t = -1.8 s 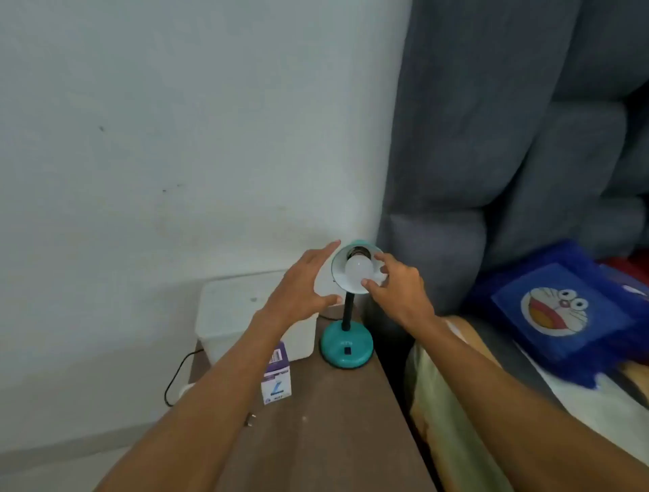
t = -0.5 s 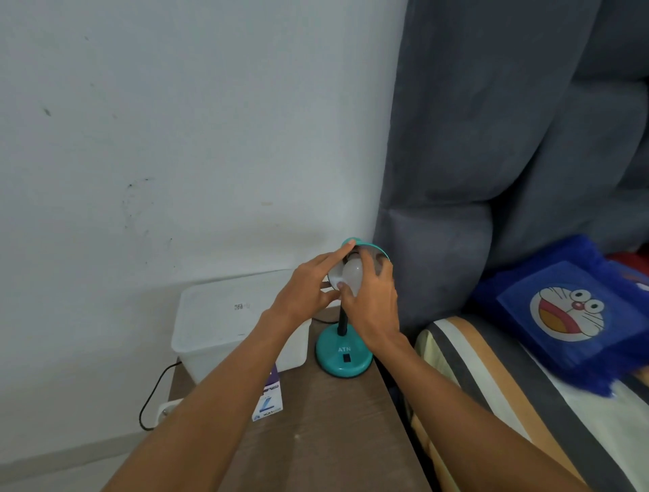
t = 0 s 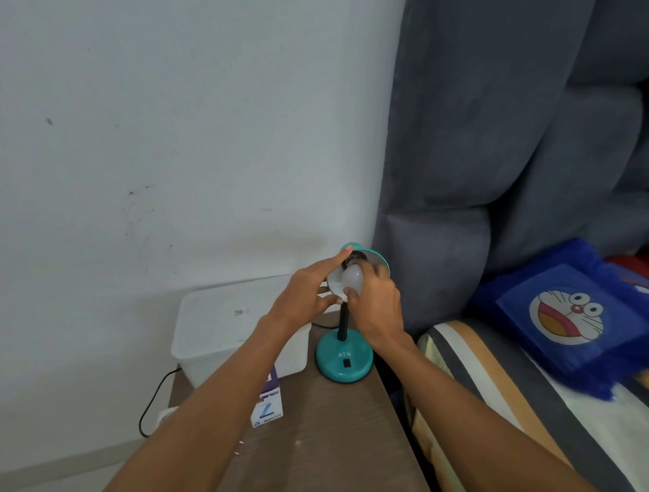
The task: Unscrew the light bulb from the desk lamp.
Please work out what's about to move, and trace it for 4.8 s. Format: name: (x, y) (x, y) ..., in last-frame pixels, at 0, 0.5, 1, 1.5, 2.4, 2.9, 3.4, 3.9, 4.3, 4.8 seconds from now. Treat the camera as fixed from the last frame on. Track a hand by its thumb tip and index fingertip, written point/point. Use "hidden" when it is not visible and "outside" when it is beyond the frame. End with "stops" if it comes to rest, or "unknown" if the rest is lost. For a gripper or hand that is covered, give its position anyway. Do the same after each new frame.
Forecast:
small white light bulb: (353, 277) (352, 278) (355, 276) (354, 277) (360, 275) (360, 276) (359, 276) (365, 280) (369, 296) (339, 378)
left hand: (345, 301)/(348, 248) (345, 299)/(348, 248) (345, 299)/(348, 249) (345, 298)/(350, 248) (346, 298)/(351, 249) (344, 297)/(349, 250) (345, 296)/(350, 248) (343, 297)/(350, 248) (326, 317)/(313, 260) (271, 410)/(251, 363)
right hand: (348, 288)/(360, 260) (344, 290)/(361, 257) (348, 288)/(361, 260) (349, 296)/(356, 255) (348, 276)/(368, 265) (349, 279)/(367, 263) (349, 280)/(369, 257) (361, 295)/(369, 264) (360, 314)/(375, 280) (335, 393)/(344, 356)

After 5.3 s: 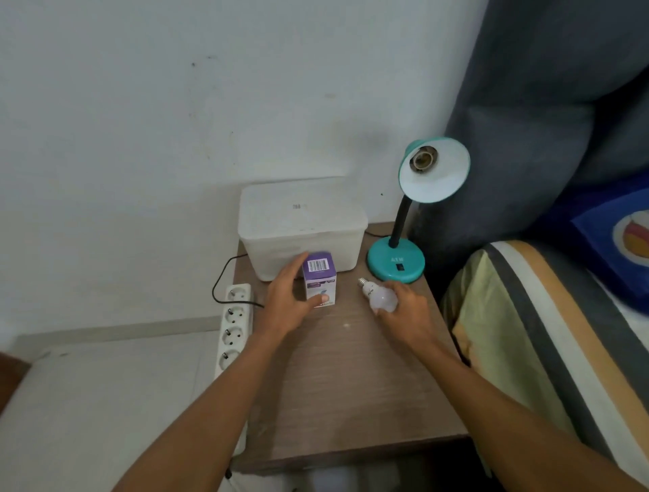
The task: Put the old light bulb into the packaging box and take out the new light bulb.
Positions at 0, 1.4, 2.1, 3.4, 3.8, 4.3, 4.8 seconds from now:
small white light bulb: (379, 296) (366, 310) stops
white light bulb: hidden hidden (326, 286) (318, 286) (320, 287) (317, 270) (357, 286)
purple and white bulb packaging box: (319, 279) (320, 293) stops
right hand: (376, 307)/(386, 282) (322, 290)/(315, 273) (326, 245)/(331, 242) (318, 277)/(312, 281) (318, 285)/(310, 280) (320, 251)/(315, 239) (348, 237)/(345, 245)

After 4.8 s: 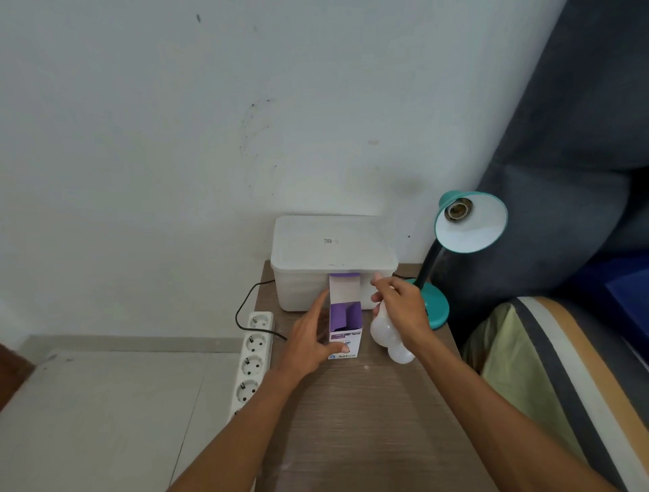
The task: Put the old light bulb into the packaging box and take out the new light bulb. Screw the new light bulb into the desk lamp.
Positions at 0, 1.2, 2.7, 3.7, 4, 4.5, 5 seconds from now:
white light bulb: (384, 328) (382, 349) (382, 348) (486, 265) (493, 230) (470, 227) (470, 228)
purple and white bulb packaging box: (345, 328) (345, 330) (339, 313) (351, 325) stops
left hand: (350, 350)/(333, 292) (350, 347)/(333, 301) (334, 326)/(333, 295) (440, 282)/(435, 213) (456, 264)/(469, 184) (456, 249)/(469, 189) (459, 250)/(472, 190)
right hand: (379, 277)/(374, 285) (351, 325)/(356, 314) (375, 318)/(375, 316) (482, 245)/(486, 235) (479, 225)/(496, 217) (454, 236)/(482, 211) (462, 245)/(483, 213)

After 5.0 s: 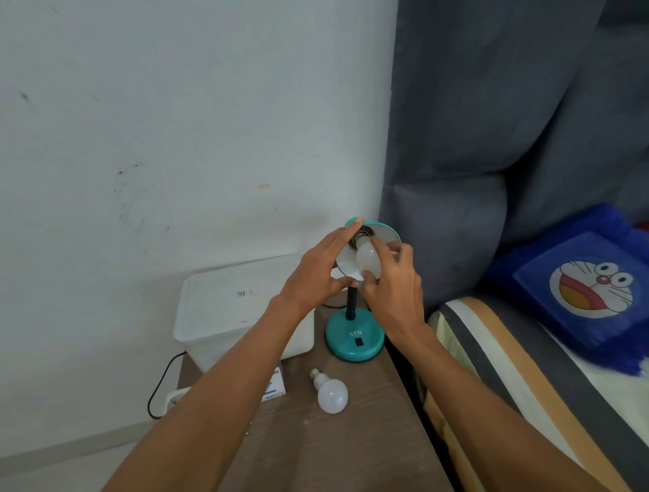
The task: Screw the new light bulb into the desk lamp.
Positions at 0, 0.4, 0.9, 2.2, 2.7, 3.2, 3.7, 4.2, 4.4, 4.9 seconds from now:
white light bulb: (368, 256) (368, 255) (367, 256) (355, 259) (366, 253) (369, 250) stops
right hand: (364, 273)/(375, 238) (357, 258)/(379, 238) (354, 266)/(379, 246) (374, 244)/(373, 241) (366, 255)/(371, 235) (361, 265)/(373, 232) (363, 249)/(380, 230) (363, 252)/(387, 231) (374, 241)/(388, 229) (361, 240)/(387, 246)

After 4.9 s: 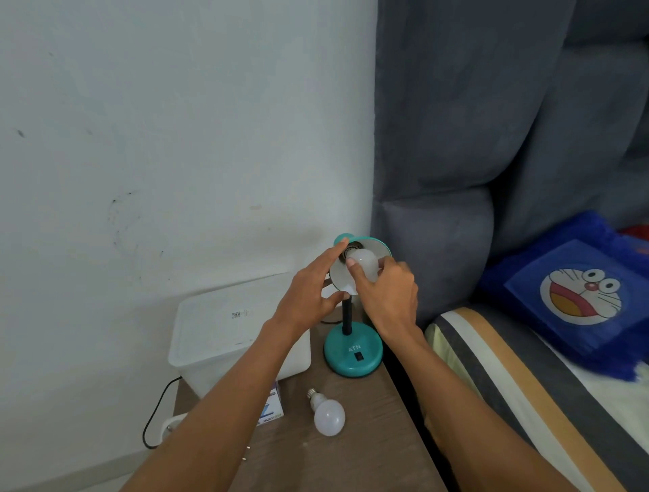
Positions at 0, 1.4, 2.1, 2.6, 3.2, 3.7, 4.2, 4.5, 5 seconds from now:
right hand: (352, 258)/(378, 262) (364, 253)/(379, 254) (365, 252)/(381, 254) (361, 253)/(380, 261) (364, 252)/(381, 256) (356, 253)/(376, 259) (357, 254)/(376, 262) (346, 270)/(374, 250) (342, 270)/(374, 254)

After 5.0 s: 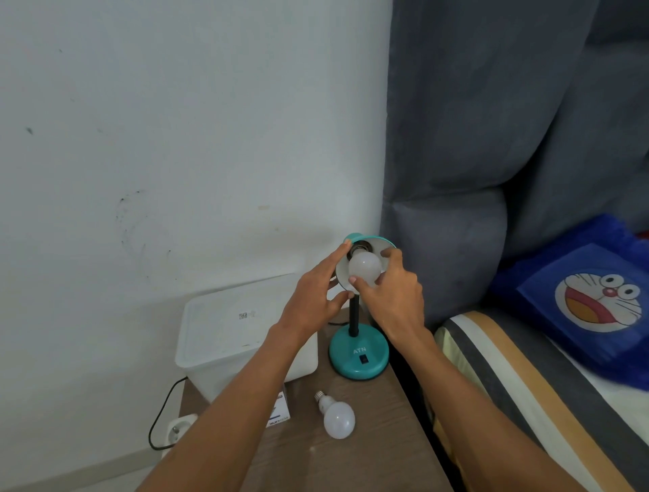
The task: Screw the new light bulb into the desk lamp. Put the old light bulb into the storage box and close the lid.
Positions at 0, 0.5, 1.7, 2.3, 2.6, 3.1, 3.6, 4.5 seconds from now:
white storage box lid: (243, 315) (243, 315) (243, 315) (240, 317) (236, 313) (248, 419) outside outside
left hand: (355, 292)/(348, 241) (356, 292)/(348, 241) (284, 299)/(249, 258) (238, 357)/(191, 317) (232, 357)/(184, 315) outside/(170, 432) outside (220, 390)/(152, 363)
right hand: (352, 273)/(385, 256) (350, 269)/(384, 253) (289, 270)/(313, 243) (261, 350)/(299, 297) (264, 346)/(295, 292) (285, 490)/(324, 382) outside (317, 442)/(335, 395)

